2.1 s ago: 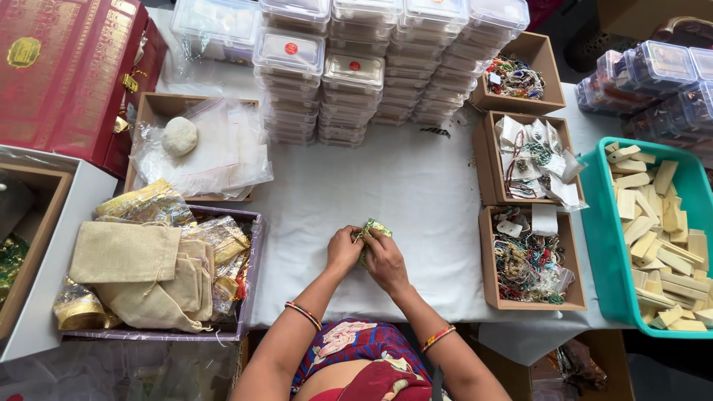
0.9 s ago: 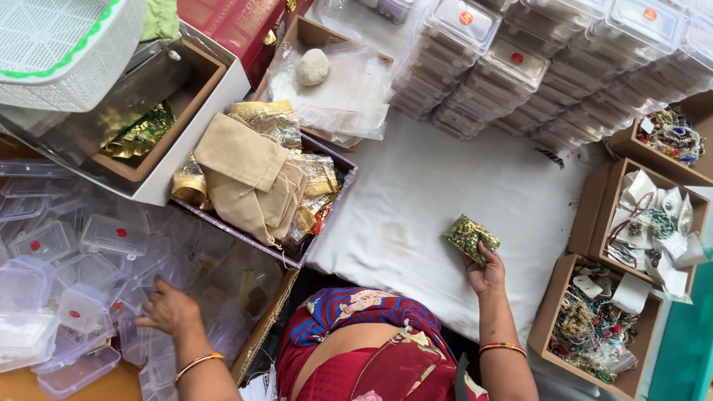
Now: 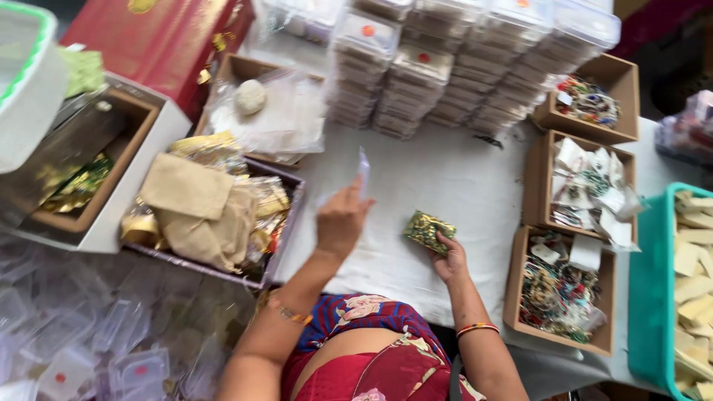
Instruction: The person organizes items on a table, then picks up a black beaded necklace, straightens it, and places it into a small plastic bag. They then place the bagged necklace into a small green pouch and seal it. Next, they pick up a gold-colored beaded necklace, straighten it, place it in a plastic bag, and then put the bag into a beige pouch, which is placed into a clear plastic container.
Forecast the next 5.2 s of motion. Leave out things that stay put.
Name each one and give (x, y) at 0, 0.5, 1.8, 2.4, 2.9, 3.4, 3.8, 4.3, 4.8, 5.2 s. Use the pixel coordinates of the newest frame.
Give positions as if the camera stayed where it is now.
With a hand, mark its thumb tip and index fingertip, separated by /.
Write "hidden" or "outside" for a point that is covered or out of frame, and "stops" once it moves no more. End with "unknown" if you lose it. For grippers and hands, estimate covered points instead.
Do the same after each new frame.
green and gold pouch: (429, 232) (464, 240) (420, 230) (420, 232) (418, 224) (411, 238) (449, 95) (429, 61) (403, 202) (402, 204)
clear plastic container: (363, 174) (406, 213) (423, 218) (424, 221) (418, 223) (411, 237) (449, 94) (429, 61) (403, 201) (402, 203)
left hand: (372, 206)/(356, 178) (386, 242)/(391, 216) (407, 244)/(412, 224) (414, 234)/(413, 200) (399, 240)/(406, 221) (396, 249)/(405, 223) (398, 229)/(392, 199) (394, 225)/(389, 203) (390, 217)/(387, 190) (387, 215)/(386, 190)
right hand: (440, 233)/(438, 224) (470, 247)/(471, 236) (430, 239)/(424, 229) (427, 231)/(440, 218) (422, 242)/(428, 233) (414, 253)/(421, 230) (442, 124)/(462, 102) (430, 98)/(447, 67) (407, 227)/(409, 200) (408, 226)/(410, 200)

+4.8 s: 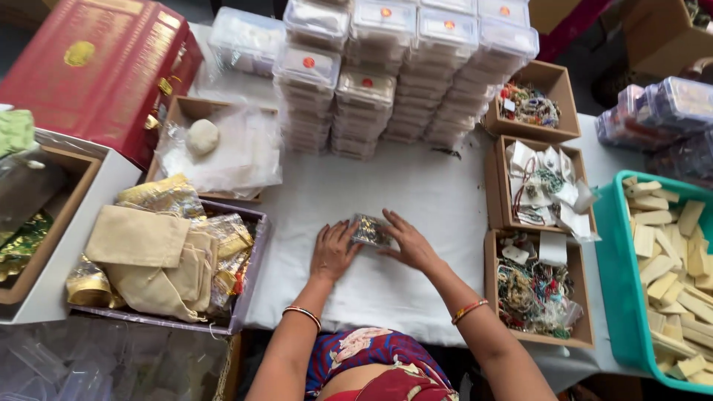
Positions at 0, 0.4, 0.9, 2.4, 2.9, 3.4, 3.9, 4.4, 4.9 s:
green and gold pouch: (371, 232) (370, 234) (388, 98) (361, 73) stops
clear plastic container: (371, 231) (370, 232) (387, 98) (361, 75) stops
gold beaded necklace: hidden hidden hidden hidden (565, 266) (409, 235) (368, 233) (360, 233) (360, 229)
left hand: (363, 248)/(356, 221) (359, 246)/(354, 222) (358, 247)/(343, 218) (340, 244)/(336, 234) (339, 245)/(336, 235) (328, 231)/(321, 215) (354, 244)/(352, 235) (345, 236)/(339, 222) (352, 239)/(349, 231)
right hand: (380, 256)/(378, 229) (381, 254)/(379, 228) (397, 129)/(403, 101) (511, 280)/(516, 276) (584, 260)/(584, 257) (474, 218)/(476, 211) (382, 245)/(379, 231) (382, 250)/(385, 239) (379, 241)/(381, 227)

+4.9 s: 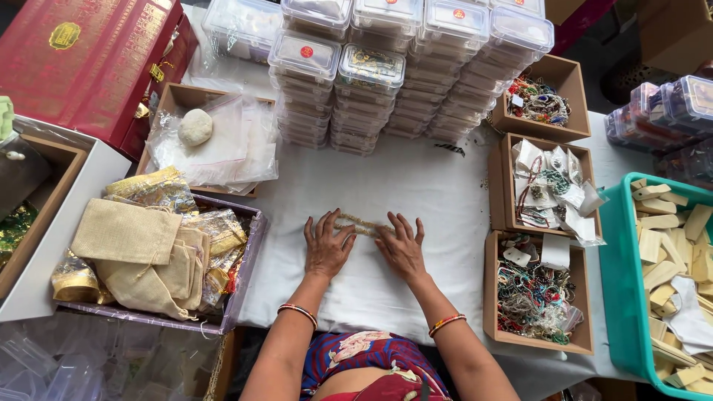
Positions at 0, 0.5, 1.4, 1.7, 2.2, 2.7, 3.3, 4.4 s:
gold beaded necklace: (362, 226) (363, 236) (370, 235) (376, 231) (373, 236) (370, 232) (375, 236) (361, 239)
left hand: (353, 236)/(350, 228) (361, 248)/(353, 239) (341, 237)/(345, 222) (347, 240)/(342, 236) (341, 237)/(339, 229) (342, 230)/(332, 222) (369, 256)/(364, 224) (330, 233)/(324, 223)
right hand: (380, 238)/(383, 224) (386, 237)/(382, 232) (385, 252)/(392, 240) (397, 240)/(404, 233) (403, 243)/(411, 237) (401, 248)/(410, 243) (387, 243)/(389, 224) (390, 249)/(398, 243)

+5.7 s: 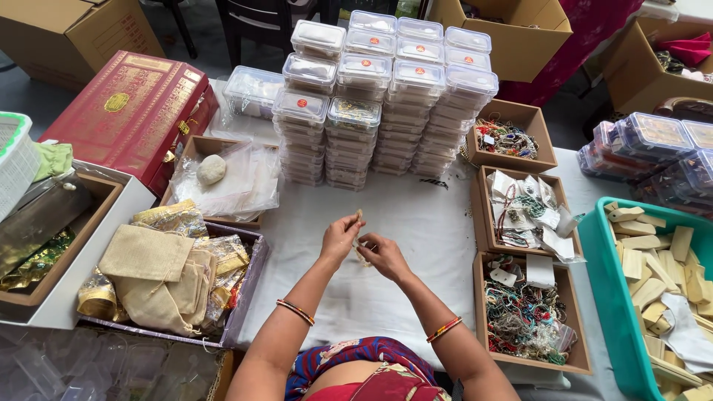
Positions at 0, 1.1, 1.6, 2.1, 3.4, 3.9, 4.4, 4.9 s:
gold beaded necklace: (361, 236) (356, 227) (367, 233) (361, 224) (357, 271) (371, 278) (365, 274) (376, 272)
small clear plastic bag: hidden hidden hidden hidden hidden hidden (343, 225) (368, 265)
left hand: (360, 221)/(363, 217) (355, 236)/(355, 223) (369, 226)/(369, 229) (366, 224)/(359, 225) (334, 229)/(328, 224) (252, 181)/(250, 180) (342, 229)/(339, 226) (366, 251)/(360, 242)
right hand: (361, 247)/(361, 242) (363, 244)/(363, 237) (376, 231)/(373, 229) (365, 242)/(366, 240) (365, 261)/(356, 254) (380, 268)/(372, 263) (376, 266)/(367, 261) (377, 254)/(373, 254)

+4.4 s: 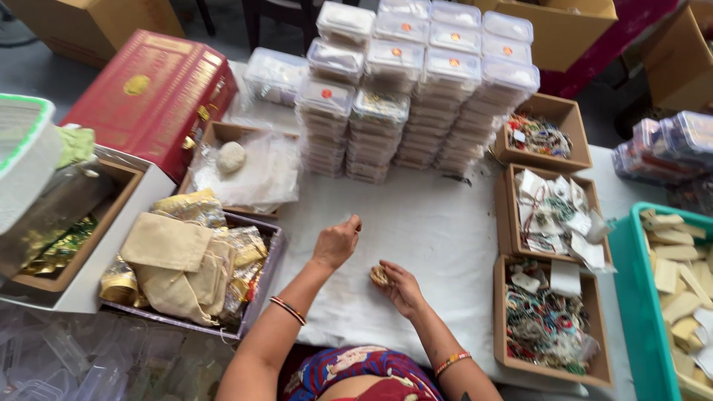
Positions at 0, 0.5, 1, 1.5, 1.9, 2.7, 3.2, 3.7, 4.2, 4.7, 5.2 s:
gold beaded necklace: (379, 275) (390, 274) (382, 278) (387, 274) (389, 275) (397, 273) (382, 258) (379, 258) (382, 258) (382, 260) (389, 264)
small clear plastic bag: (359, 226) (382, 267) (378, 263) (377, 262) (385, 261) (388, 269) (380, 258) (378, 260) (382, 258) (382, 260) (389, 264)
left hand: (357, 230)/(354, 227) (381, 253)/(375, 244) (375, 259)/(365, 230) (372, 256)/(360, 234) (379, 257)/(385, 237) (396, 297)/(396, 253) (396, 273)/(382, 245) (391, 264)/(383, 247) (391, 264)/(387, 243) (387, 269)/(386, 251) (390, 277)/(400, 259)
right hand: (390, 268)/(381, 262) (392, 256)/(388, 256) (382, 257)/(379, 263) (386, 257)/(385, 262) (387, 258)/(384, 263) (393, 259)/(391, 263) (392, 249)/(391, 239) (381, 258)/(381, 254) (404, 246)/(403, 237) (411, 261)/(400, 249) (411, 270)/(395, 262)

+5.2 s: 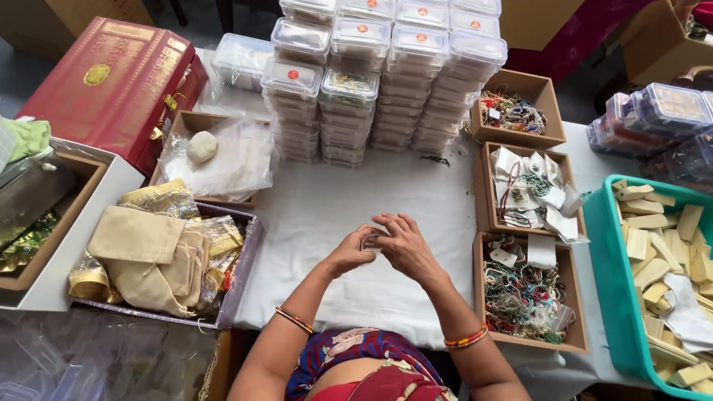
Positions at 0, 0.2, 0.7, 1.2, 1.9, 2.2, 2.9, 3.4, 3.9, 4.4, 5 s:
gold beaded necklace: (369, 242) (373, 242) (362, 225) (362, 229) (360, 233) (379, 243) (386, 242) (372, 248) (377, 247) hidden hidden
small clear plastic bag: (369, 242) (372, 240) (360, 233) (360, 231) (357, 234) (377, 245) (385, 244) (371, 248) (377, 247) hidden hidden
beige cloth pouch: (136, 235) (136, 235) (136, 235) (136, 235) (136, 235) (136, 235) (134, 231) (336, 210) (348, 223) (346, 214) (346, 208)
left hand: (371, 254)/(381, 237) (367, 245)/(374, 236) (343, 263)/(348, 235) (346, 260)/(347, 239) (347, 254)/(344, 230) (278, 232)/(277, 221) (166, 245)/(162, 247) (328, 231)/(333, 223) (360, 247)/(368, 235) (354, 241)/(365, 226) (349, 244)/(359, 230)
right hand: (390, 246)/(373, 238) (383, 246)/(384, 243) (373, 262)/(373, 234) (364, 251)/(364, 246) (363, 239)/(374, 211) (369, 252)/(382, 242) (384, 246)/(390, 230) (368, 255)/(369, 238) (369, 250)/(375, 241) (368, 235)/(379, 233) (365, 233)/(371, 226)

